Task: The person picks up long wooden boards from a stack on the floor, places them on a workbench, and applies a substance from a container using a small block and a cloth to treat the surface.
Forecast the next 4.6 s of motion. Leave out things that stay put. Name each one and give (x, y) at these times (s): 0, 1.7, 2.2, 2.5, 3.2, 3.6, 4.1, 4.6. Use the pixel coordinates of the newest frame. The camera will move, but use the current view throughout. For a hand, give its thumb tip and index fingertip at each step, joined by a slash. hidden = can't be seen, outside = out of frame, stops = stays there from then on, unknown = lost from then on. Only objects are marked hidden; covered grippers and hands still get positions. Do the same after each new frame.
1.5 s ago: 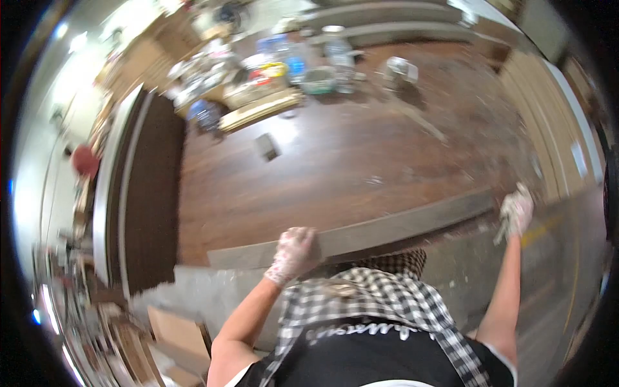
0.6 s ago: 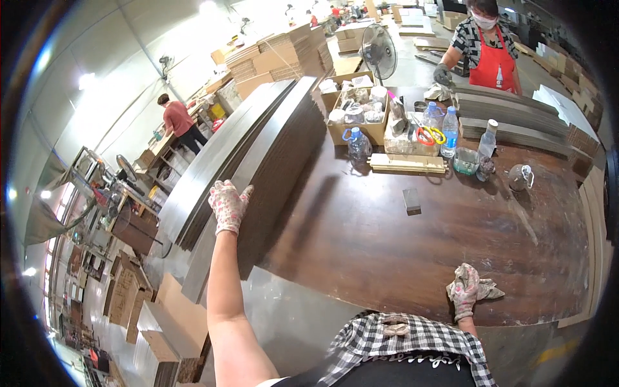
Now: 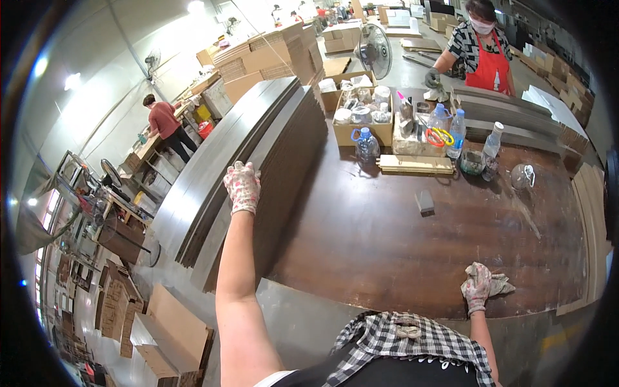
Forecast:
left hand: (256, 177)/(249, 169) (522, 339)/(522, 341) outside outside outside outside outside outside
right hand: (469, 281)/(475, 265) (539, 338)/(545, 327) (552, 351)/(560, 341) unknown

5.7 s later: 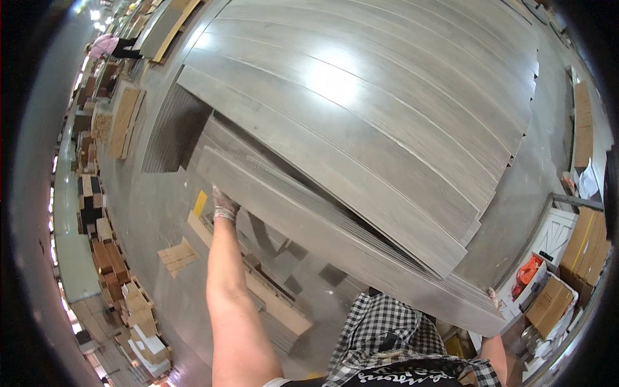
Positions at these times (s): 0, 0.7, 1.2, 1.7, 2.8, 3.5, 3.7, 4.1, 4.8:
bundle of long grey boards: (339, 242) (381, 276) (424, 371) outside outside hidden hidden (512, 342) hidden
left hand: (212, 177)/(228, 171) (218, 170)/(232, 167) (228, 225)/(245, 221) (445, 279)/(451, 260) (588, 289)/(590, 287) unknown
right hand: (494, 291)/(485, 290) (495, 315)/(485, 307) (503, 375)/(501, 369) outside outside outside outside stops

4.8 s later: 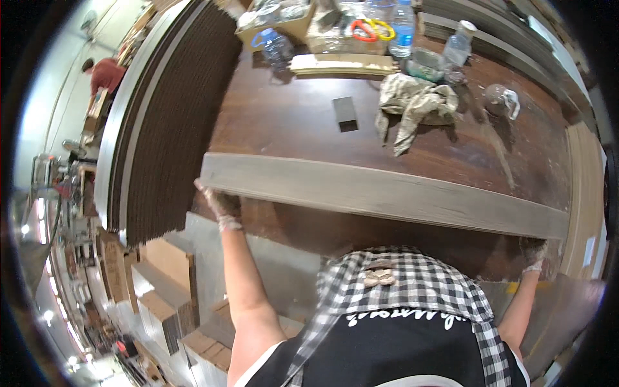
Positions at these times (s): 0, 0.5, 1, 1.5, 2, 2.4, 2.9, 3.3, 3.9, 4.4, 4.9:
bundle of long grey boards: (387, 194) (392, 208) (400, 148) (393, 137) (425, 140) stops
left hand: (205, 180)/(214, 169) (234, 192)/(239, 184) (235, 149)/(248, 139) (198, 135)/(212, 118) (232, 258)/(235, 243) (306, 367)/(305, 356) (327, 386)/(327, 376) outside (317, 381)/(320, 382) (340, 376)/(344, 367) outside
right hand: (543, 236)/(537, 227) (544, 235)/(537, 226) (553, 207)/(545, 198) (549, 200)/(541, 190) (452, 212)/(444, 211) (338, 259)/(333, 260) (313, 359)/(316, 357) (311, 368)/(308, 364) (314, 358)/(321, 362) (335, 326)/(343, 324) (318, 300)/(324, 303)

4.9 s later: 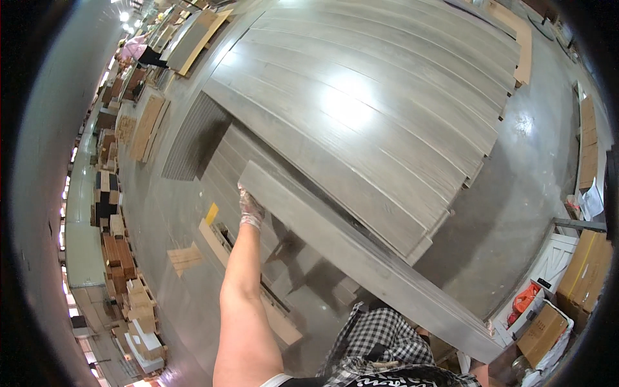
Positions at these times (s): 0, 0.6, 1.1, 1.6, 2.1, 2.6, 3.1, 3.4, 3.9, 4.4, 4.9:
bundle of long grey boards: (363, 261) (366, 275) (395, 374) outside hidden hidden hidden hidden hidden hidden outside
left hand: (237, 184)/(252, 179) (253, 187)/(264, 183) (235, 239)/(246, 237) (375, 278)/(380, 264) (580, 274)/(576, 268) unknown
right hand: (494, 318)/(482, 315) (495, 327)/(486, 325) (525, 347)/(517, 349) unknown

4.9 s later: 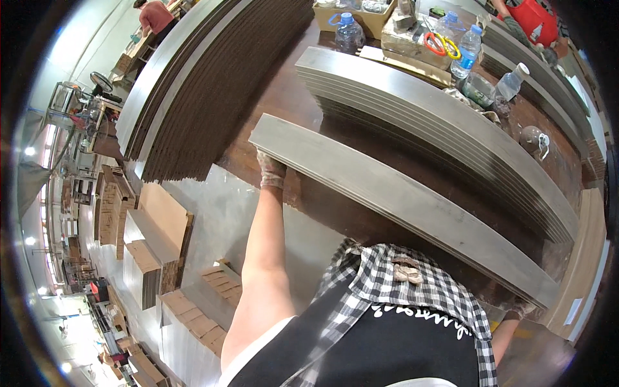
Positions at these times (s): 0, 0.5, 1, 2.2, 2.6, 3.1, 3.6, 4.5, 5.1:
stained beige cloth: (471, 104) (471, 104) (471, 104) (480, 24) (488, 104) (449, 143) (449, 158) (484, 154) (481, 196)
bundle of long grey boards: (406, 205) (405, 206) (415, 230) (415, 246) stops
small grey stained sponge block: hidden hidden hidden hidden hidden hidden (478, 92) (533, 129) (524, 183)
plastic bottle-top cover with white handle: (534, 141) (534, 141) (534, 141) (534, 141) (534, 141) (534, 141) (534, 141) (534, 141) (559, 142)
left hand: (271, 140)/(272, 133) (275, 136)/(279, 130) (239, 135)/(247, 128) (442, 10)/(447, 16) (498, 80)/(497, 74) (485, 132)/(487, 111) (477, 146)/(481, 136) (534, 144)/(531, 117) (520, 190)/(519, 159)
right hand: (536, 292)/(532, 285) (535, 300)/(533, 292) (540, 323)/(541, 317) (572, 66)/(549, 25) (525, 113)/(517, 111) (496, 93)/(494, 87) (486, 92)/(486, 86) (546, 121)/(539, 118) (547, 134)/(547, 128)

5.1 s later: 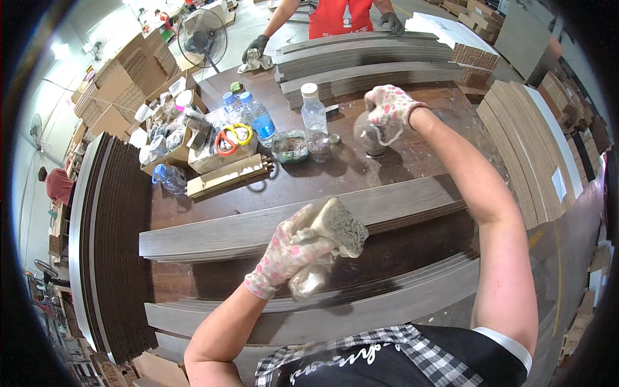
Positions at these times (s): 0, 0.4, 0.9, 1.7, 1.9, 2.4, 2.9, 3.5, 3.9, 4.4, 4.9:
stained beige cloth: (311, 268) (296, 249) (319, 230) (336, 203) (334, 203) (335, 180) (345, 180) (352, 169) (363, 152) (369, 161) (344, 224)
small grey stained sponge block: (340, 227) (306, 189) (329, 172) (347, 145) (344, 143) (359, 134) (374, 146) (376, 136) (379, 119) (388, 118) (379, 167)
plastic bottle-top cover with white handle: (374, 128) (361, 163) (361, 163) (361, 163) (361, 163) (361, 163) hidden hidden hidden hidden hidden
metal putty knife: hidden hidden hidden (364, 132) (362, 133) (380, 134) (391, 140) (394, 128) (395, 106) (412, 111) (434, 155)
left hand: (331, 246)/(326, 204) (295, 207)/(297, 181) (318, 188)/(323, 171) (337, 157)/(338, 147) (340, 156)/(339, 144) (356, 139)/(352, 129) (372, 148)/(370, 144) (369, 135)/(371, 140) (376, 117)/(380, 122) (374, 120)/(388, 120) (362, 173)/(379, 153)
right hand: (372, 121)/(370, 113) (350, 137)/(352, 125) (371, 136)/(362, 119) (376, 131)/(372, 128) (379, 137)/(381, 134) (389, 130)/(389, 129) (393, 139)/(397, 140) (405, 124)/(404, 126) (409, 104)/(410, 108) (436, 134)/(431, 122) (456, 153)/(458, 159)

